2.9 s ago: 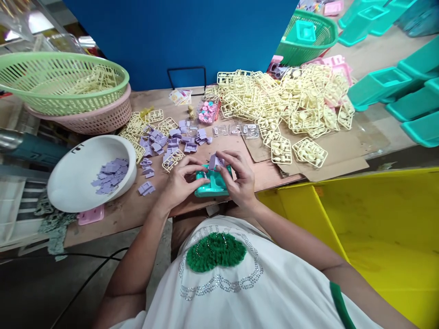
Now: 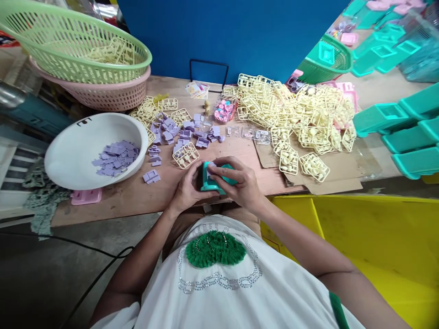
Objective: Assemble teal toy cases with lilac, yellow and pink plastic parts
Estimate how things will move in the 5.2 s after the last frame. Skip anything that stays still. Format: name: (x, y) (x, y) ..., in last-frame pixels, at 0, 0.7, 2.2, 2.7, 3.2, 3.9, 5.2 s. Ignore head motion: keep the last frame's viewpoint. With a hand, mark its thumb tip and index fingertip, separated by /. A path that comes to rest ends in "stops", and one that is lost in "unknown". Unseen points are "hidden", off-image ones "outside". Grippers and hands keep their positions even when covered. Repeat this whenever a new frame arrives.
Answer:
right hand: (212, 176)/(203, 169) (216, 181)/(205, 176) (211, 176)/(215, 179) (217, 178)/(219, 181) (217, 184)/(214, 183) (219, 180)/(211, 185) (213, 180)/(205, 173)

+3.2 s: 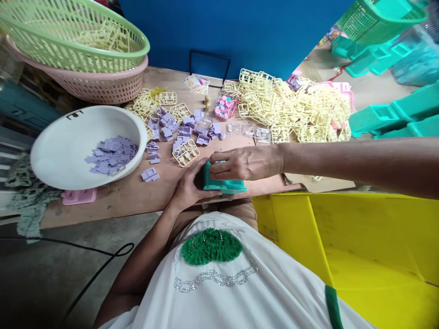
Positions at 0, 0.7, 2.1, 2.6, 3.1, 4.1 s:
lilac plastic part: hidden hidden (214, 174) (216, 171) (215, 169) (222, 194)
left hand: (220, 193)/(210, 159) (219, 195)/(210, 159) (216, 192)/(208, 158) (216, 193)/(207, 158) (217, 195)/(206, 159) (220, 198)/(211, 176)
right hand: (220, 183)/(216, 182) (222, 179)/(213, 184) (217, 179)/(207, 172) (217, 180)/(211, 161) (216, 176)/(211, 163) (225, 202)/(220, 191)

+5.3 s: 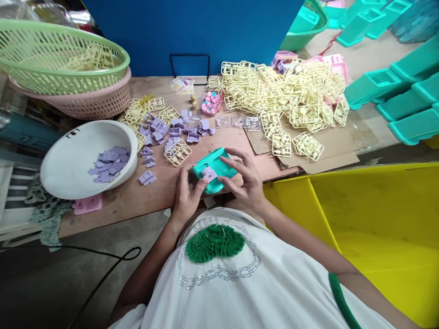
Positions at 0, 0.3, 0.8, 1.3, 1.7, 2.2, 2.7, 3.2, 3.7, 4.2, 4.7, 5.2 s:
teal toy case: (215, 170) (212, 168) (213, 168) (213, 167) (213, 166) (214, 166) (218, 171) (216, 172) (223, 179) (215, 174) stops
lilac plastic part: hidden (207, 173) (210, 175) (208, 176) (207, 173) (207, 174) (210, 175) (208, 177) (216, 183) (206, 178) (208, 175) (208, 182)
right hand: (218, 179)/(217, 159) (210, 182)/(211, 168) (214, 182)/(212, 173) (212, 181)/(208, 172) (210, 179)/(208, 170) (210, 181)/(209, 171) (213, 173)/(213, 156) (214, 178)/(215, 148) (220, 168)/(221, 158) (211, 179)/(215, 142) (208, 178)/(217, 148) (209, 184)/(220, 151)

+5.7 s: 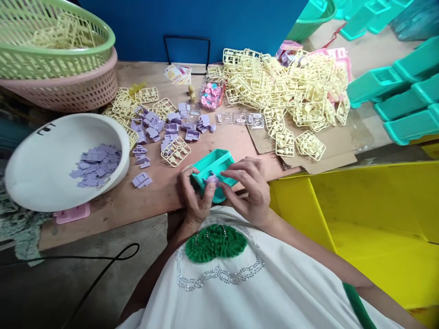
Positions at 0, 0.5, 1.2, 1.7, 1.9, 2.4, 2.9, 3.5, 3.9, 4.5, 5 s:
teal toy case: (215, 175) (215, 176) (220, 179) (218, 175) (216, 171) (213, 167) (216, 171) (216, 171) (217, 171) (225, 179) (225, 179)
lilac plastic part: (212, 180) (217, 185) (214, 186) (210, 176) (208, 171) (204, 163) (203, 167) (205, 170) (206, 170) hidden hidden
small pink plastic piece: hidden hidden hidden hidden hidden hidden hidden hidden (220, 117) (224, 163) (212, 171)
left hand: (210, 184)/(199, 174) (218, 188)/(204, 179) (216, 187)/(207, 179) (205, 171)/(204, 164) (206, 167)/(203, 163) (197, 159)/(195, 150) (197, 166)/(198, 159) (193, 170)/(197, 160) (221, 187)/(198, 156) (225, 165)/(219, 155) (216, 175)/(207, 163)
right hand: (220, 183)/(221, 172) (222, 183)/(227, 186) (215, 184)/(225, 158) (214, 175)/(220, 145) (212, 170)/(219, 142) (211, 164)/(216, 138) (227, 110)/(223, 102) (211, 97)/(209, 94) (223, 118)/(223, 118) (230, 167)/(228, 167) (219, 178)/(210, 181)

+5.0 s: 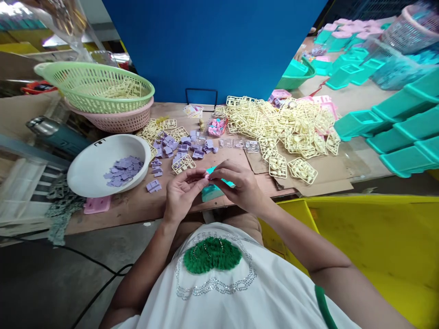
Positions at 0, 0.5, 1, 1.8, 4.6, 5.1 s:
teal toy case: (217, 186) (209, 180) (211, 180) (210, 180) hidden hidden
lilac plastic part: hidden (206, 178) (212, 183) (213, 186) hidden hidden
small pink plastic piece: (207, 176) (214, 179) (217, 184) (217, 186) hidden hidden
left hand: (210, 179)/(205, 172) (216, 195)/(199, 172) stops
right hand: (212, 181)/(205, 183) (217, 179)/(219, 184) (221, 185)/(222, 191) (222, 187)/(221, 194) (198, 114)/(196, 113) (210, 168)/(217, 169)

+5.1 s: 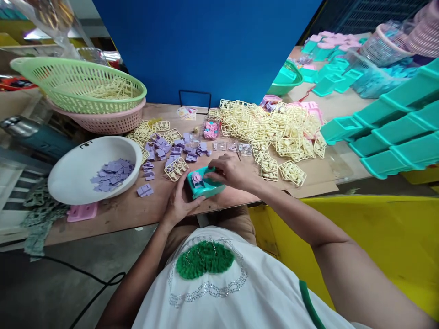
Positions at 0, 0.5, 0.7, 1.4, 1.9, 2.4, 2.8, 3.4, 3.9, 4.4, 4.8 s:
clear plastic piece: (219, 145) (219, 145) (219, 145) (219, 145) (219, 144) (212, 168) (219, 170) (222, 173) stops
right hand: (204, 172)/(210, 173) (224, 145)/(225, 147) (213, 162)/(213, 161) (222, 156)/(212, 161) (221, 146)/(217, 143) (219, 170)/(214, 172) (215, 165)/(223, 173) (219, 173)/(223, 174) (220, 173)/(223, 172) (217, 174)/(223, 173) (216, 173)/(220, 177)

